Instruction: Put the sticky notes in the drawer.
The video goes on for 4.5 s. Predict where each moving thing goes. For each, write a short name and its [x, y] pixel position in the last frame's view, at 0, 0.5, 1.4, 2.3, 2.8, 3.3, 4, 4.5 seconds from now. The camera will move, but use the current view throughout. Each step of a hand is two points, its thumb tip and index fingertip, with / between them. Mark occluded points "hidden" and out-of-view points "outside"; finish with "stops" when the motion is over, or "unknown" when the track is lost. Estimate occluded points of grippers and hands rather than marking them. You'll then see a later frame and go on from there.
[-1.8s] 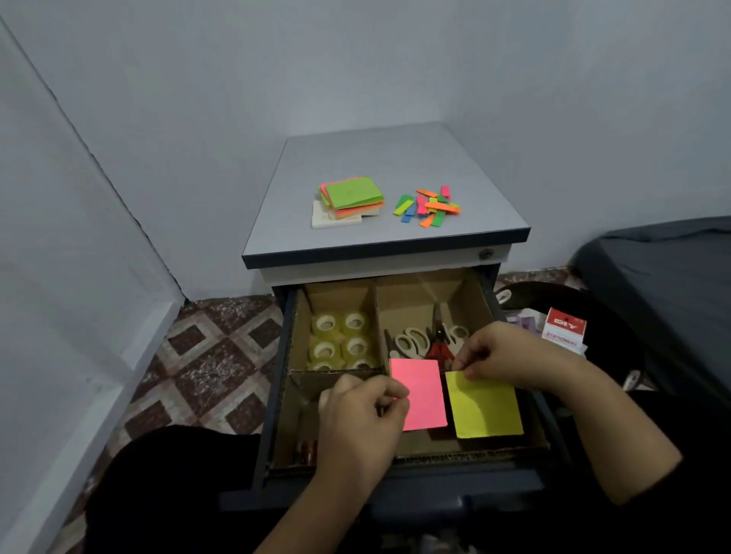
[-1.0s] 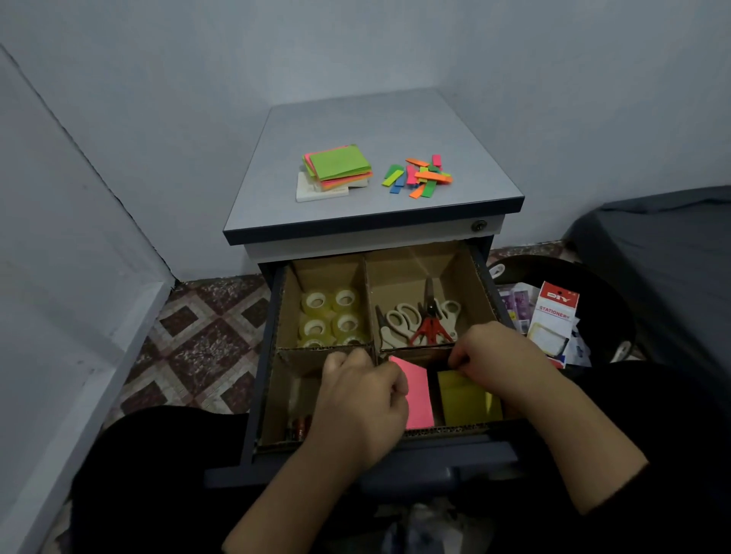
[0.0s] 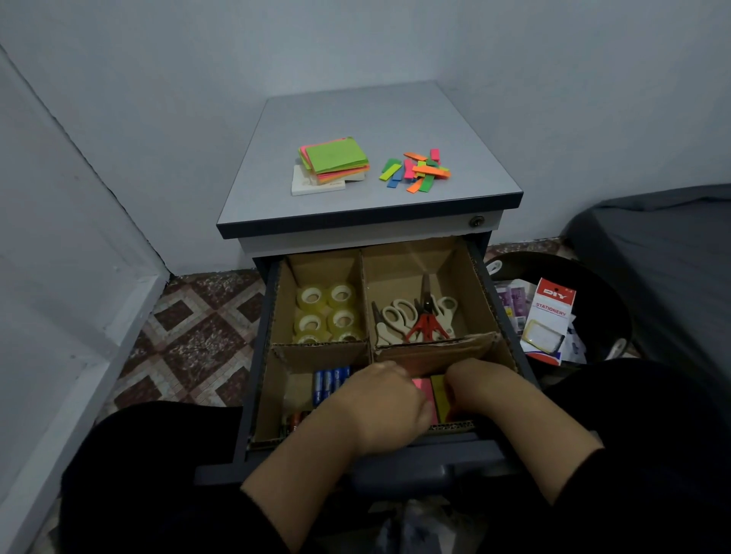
pink sticky note pad: [425, 397] [428, 403] [411, 403] stops
yellow sticky note pad: [441, 397] [442, 399] [464, 398] stops
pink sticky note pad: [305, 153] [305, 153] [305, 153] [305, 153] [311, 163] [305, 162] [306, 143] [379, 305]
green sticky note pad: [337, 155] [337, 155] [337, 155] [335, 153] [325, 158] [323, 158] [392, 131] [461, 315]
left hand: [429, 395]/[398, 413] [406, 394]/[417, 395] [306, 171]/[306, 171] [295, 145]/[292, 144] [289, 148]/[291, 129] [285, 156]/[278, 134] [282, 151]/[273, 145] [351, 287]/[350, 256]
right hand: [448, 405]/[452, 397] [448, 405]/[452, 396] [370, 169]/[373, 179] [355, 148]/[367, 144] [327, 158]/[309, 129] [331, 156]/[296, 141] [398, 110]/[396, 83] [469, 292]/[458, 280]

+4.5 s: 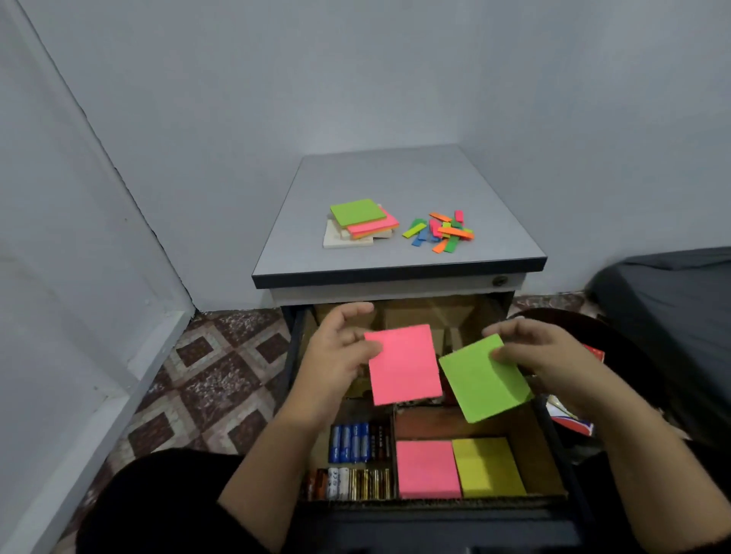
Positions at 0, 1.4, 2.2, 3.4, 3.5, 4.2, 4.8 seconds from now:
pink sticky note pad: [403, 364] [445, 467] [447, 467] [430, 470] stops
green sticky note pad: [485, 378] [486, 464] [466, 464] [481, 464] [481, 464] [481, 464] hidden
green sticky note pad: [358, 212] [358, 212] [358, 212] [317, 198] [317, 199] [378, 307] [444, 452]
pink sticky note pad: [375, 224] [375, 224] [375, 224] [362, 218] [362, 215] [448, 308] [509, 460]
left hand: [377, 344]/[377, 314] [420, 462]/[438, 467] [437, 465]/[459, 467] [306, 201]/[301, 208] [302, 204]/[294, 203] [349, 315]/[354, 287] [423, 411]/[452, 406]
right hand: [494, 355]/[483, 342] [509, 431]/[499, 430] [477, 475]/[473, 460] [360, 212]/[391, 214] [363, 210]/[388, 199] [457, 302]/[445, 276] [525, 448]/[514, 433]

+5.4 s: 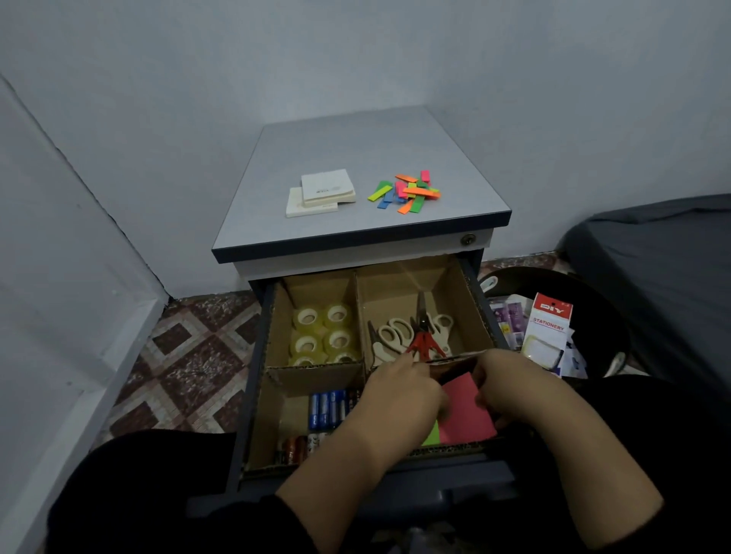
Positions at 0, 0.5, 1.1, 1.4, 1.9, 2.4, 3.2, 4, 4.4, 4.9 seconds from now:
green sticky note pad: [432, 434] [421, 420] [421, 421] [421, 421] [400, 424] stops
pink sticky note pad: [465, 411] [463, 415] [442, 419] [443, 419] [449, 423] stops
stack of white note pads: [328, 186] [328, 186] [328, 186] [328, 186] [328, 186] [328, 186] [294, 183] [270, 189] [333, 308] [342, 340]
white note pad: [307, 206] [307, 206] [307, 206] [307, 206] [307, 206] [307, 206] [309, 214] [333, 208] [400, 306] [461, 362]
left hand: [424, 389]/[444, 391] [390, 412]/[423, 407] [398, 419]/[419, 410] [400, 418]/[421, 411] [415, 393]/[430, 389] [283, 190]/[281, 196] [290, 181]/[261, 177] [261, 192]/[245, 180] [317, 301]/[322, 286] [317, 333]/[318, 320]
right hand: [487, 388]/[477, 388] [479, 389]/[476, 391] [459, 418]/[455, 411] [457, 417]/[452, 408] [435, 401]/[435, 410] [345, 202]/[346, 204] [320, 203]/[341, 206] [351, 205]/[355, 196] [416, 302]/[401, 286] [482, 321]/[480, 344]

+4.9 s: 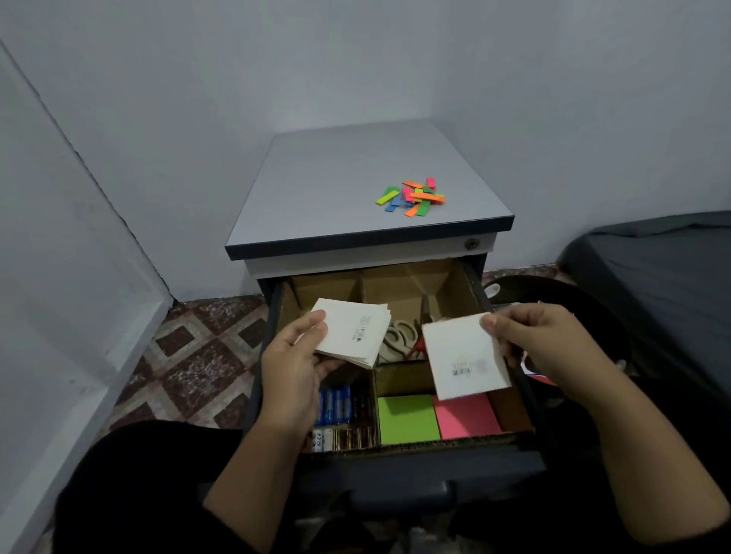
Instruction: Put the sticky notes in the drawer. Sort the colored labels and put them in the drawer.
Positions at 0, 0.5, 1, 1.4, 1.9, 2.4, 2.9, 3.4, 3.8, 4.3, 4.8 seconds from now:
stack of white note pads: [351, 331] [359, 335] [429, 365] [423, 409] [417, 414] stops
white note pad: [465, 355] [470, 409] [468, 421] [466, 419] [464, 415] [462, 413] [460, 413] [479, 420] [479, 420] [479, 420] hidden
pile of colored labels: [412, 196] [412, 196] [412, 196] [412, 196] [412, 196] [412, 196] [412, 196] [412, 196] [412, 196] [404, 194] [365, 179]
left hand: [324, 327]/[326, 315] [330, 325]/[337, 316] [403, 384]/[401, 335] [397, 378]/[408, 374] [389, 366]/[403, 362] [387, 367]/[402, 362] [387, 367]/[402, 364] [386, 363]/[400, 353] [344, 241]/[339, 209] [352, 198]/[324, 189] [357, 187]/[340, 174]
right hand: [485, 318]/[484, 340] [493, 375]/[495, 378] [464, 333]/[448, 367] [461, 400]/[458, 408] [455, 421]/[461, 410] [464, 416]/[463, 407] [455, 425]/[453, 399] [446, 382]/[445, 386] [431, 249]/[437, 221] [382, 216]/[432, 180] [353, 191]/[387, 170]

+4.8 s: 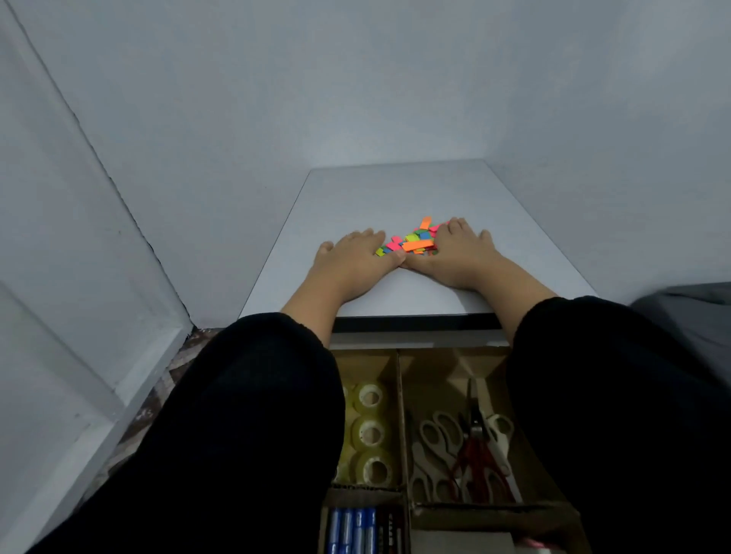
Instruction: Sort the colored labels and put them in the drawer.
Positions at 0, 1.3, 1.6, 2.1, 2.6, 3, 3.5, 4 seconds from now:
blue label strip: hidden [421, 240] [427, 234] [409, 265] [406, 259] [406, 264] [405, 278] [405, 278]
left hand: [400, 250]/[381, 228] [366, 254]/[388, 255] [384, 270]/[394, 263] [374, 245]/[382, 238] [372, 241]/[371, 244] [387, 254]/[387, 254] [368, 251]/[379, 251] [378, 232]/[395, 221]
right hand: [396, 254]/[436, 226] [448, 233]/[445, 242] [456, 229]/[449, 241] [427, 252]/[424, 262] [429, 243]/[429, 245] [427, 243]/[425, 246] [425, 248]/[418, 255] [442, 230]/[431, 232]

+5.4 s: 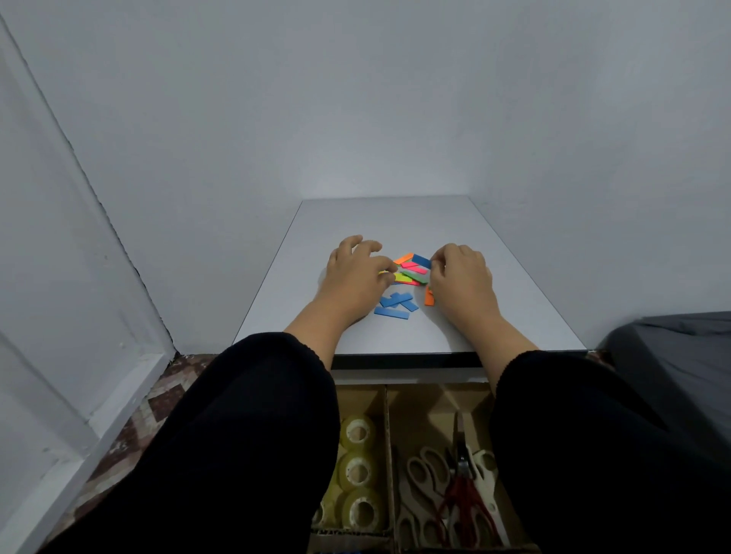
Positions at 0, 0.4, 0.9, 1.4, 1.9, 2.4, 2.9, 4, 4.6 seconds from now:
pile of colored labels: [410, 272] [410, 270] [410, 272] [391, 283] stops
blue label strip: hidden [402, 276] [397, 273] [390, 269] [398, 303] [396, 305] [383, 304] [383, 311] [380, 314]
blue label strip: [421, 260] [422, 261] [422, 260] [421, 261] [420, 262] [404, 282] [400, 300] [406, 282] [408, 279]
left hand: [393, 268]/[395, 264] [393, 257]/[388, 260] [392, 262]/[384, 260] [382, 260]/[387, 270] [392, 298]/[391, 300] [385, 309]/[388, 306] [374, 298]/[377, 287] [379, 311]/[386, 298] [359, 316]/[365, 289]
right hand: [442, 255]/[438, 260] [443, 255]/[438, 258] [443, 255]/[437, 259] [442, 255]/[437, 259] [443, 255]/[436, 259] [423, 273]/[419, 283] [408, 286]/[407, 288] [422, 275]/[417, 279] [424, 272]/[420, 278]

